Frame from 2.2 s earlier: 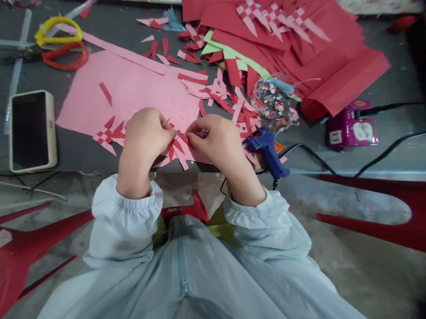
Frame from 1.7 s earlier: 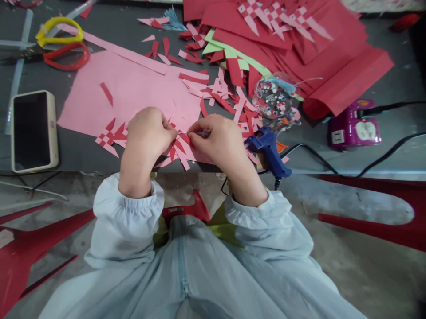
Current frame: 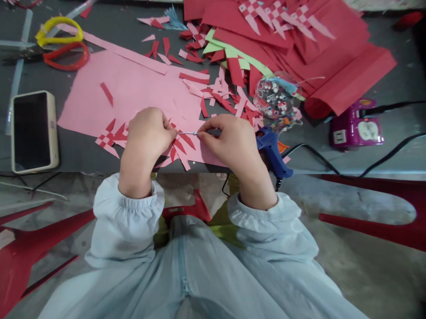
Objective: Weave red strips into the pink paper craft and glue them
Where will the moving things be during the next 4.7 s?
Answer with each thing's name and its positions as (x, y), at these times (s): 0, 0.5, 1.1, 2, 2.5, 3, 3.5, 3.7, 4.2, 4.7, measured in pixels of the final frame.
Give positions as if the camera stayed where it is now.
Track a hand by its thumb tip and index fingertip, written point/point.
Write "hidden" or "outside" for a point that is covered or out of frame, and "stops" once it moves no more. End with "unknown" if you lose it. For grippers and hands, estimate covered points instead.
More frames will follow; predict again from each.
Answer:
light blue tassel: (212, 133) (212, 133) (205, 129) (204, 126) (202, 127) (202, 126) (203, 127) (202, 127) (203, 127) (206, 125)
left hand: (171, 132)/(167, 139) (173, 132)/(168, 140) (172, 134)/(169, 141) (172, 132)/(171, 138) (167, 126)/(169, 132) stops
right hand: (203, 135)/(199, 135) (205, 134)/(198, 136) (208, 132)/(197, 130) (191, 138)/(189, 135) (192, 138)/(189, 135) (191, 138)/(190, 137) (192, 138)/(189, 137) (191, 139)/(190, 137) (190, 139)/(189, 137) (199, 136)/(190, 134)

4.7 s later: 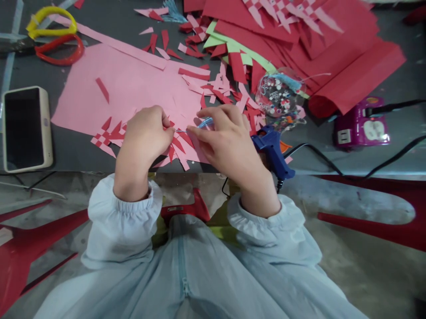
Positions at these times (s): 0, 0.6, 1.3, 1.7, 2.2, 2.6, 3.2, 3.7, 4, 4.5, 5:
red and pink woven paper fish chain: (171, 143) (171, 142) (171, 142) (170, 140) (141, 138) (141, 138) (141, 138) (141, 138) (141, 138) (139, 138) (133, 140)
light blue tassel: (206, 123) (202, 124) (203, 125) (212, 121) (205, 126) (199, 130) stops
left hand: (170, 129)/(171, 130) (170, 128)/(170, 129) (169, 129)/(170, 131) (161, 130)/(167, 132) (147, 124)/(157, 123) (111, 127)/(123, 119) (120, 132)/(134, 127) (110, 131)/(120, 124) (82, 139)/(89, 136) (112, 140)/(98, 128) (102, 128)/(98, 114)
right hand: (199, 134)/(189, 132) (193, 137)/(185, 133) (193, 137)/(188, 135) (208, 131)/(190, 125) (200, 131)/(190, 131) (208, 128)/(186, 121) (200, 131)/(186, 120) (203, 131)/(182, 122) (192, 135)/(172, 126) (199, 132)/(173, 119) (200, 129)/(179, 118)

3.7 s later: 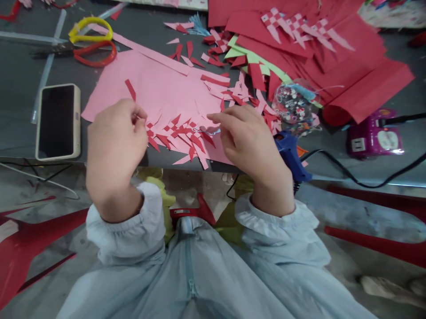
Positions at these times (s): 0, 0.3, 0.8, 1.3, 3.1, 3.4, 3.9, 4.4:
light blue tassel: (216, 131) (216, 131) (216, 131) (216, 131) (226, 107) (218, 94) (241, 117) (269, 145)
left hand: (140, 124)/(146, 119) (113, 130)/(115, 130) (137, 134)/(123, 123) (133, 120)/(127, 109) (176, 89)/(192, 74) (192, 75)/(213, 63) (178, 152)/(174, 138) (221, 157)/(200, 132)
right hand: (224, 130)/(203, 121) (214, 133)/(194, 124) (221, 131)/(197, 117) (222, 128)/(201, 116) outside unknown

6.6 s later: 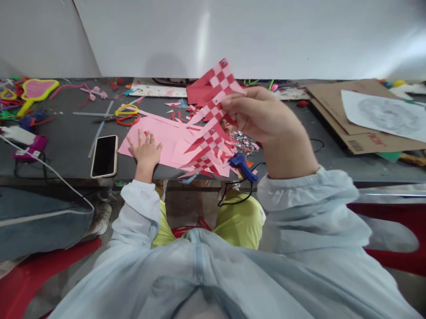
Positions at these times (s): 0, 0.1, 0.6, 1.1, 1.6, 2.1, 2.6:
red and pink woven paper fish chain: (213, 120) (190, 137) (178, 140) (177, 147) stops
left hand: (161, 142)/(153, 133) (152, 140)/(145, 131) (146, 146)/(143, 140) (153, 149)/(152, 142) (161, 149)/(167, 140) (170, 148)/(178, 140) (161, 156)/(169, 150)
right hand: (216, 107)/(225, 113) (191, 121)/(194, 124) (179, 130)/(182, 134) unknown

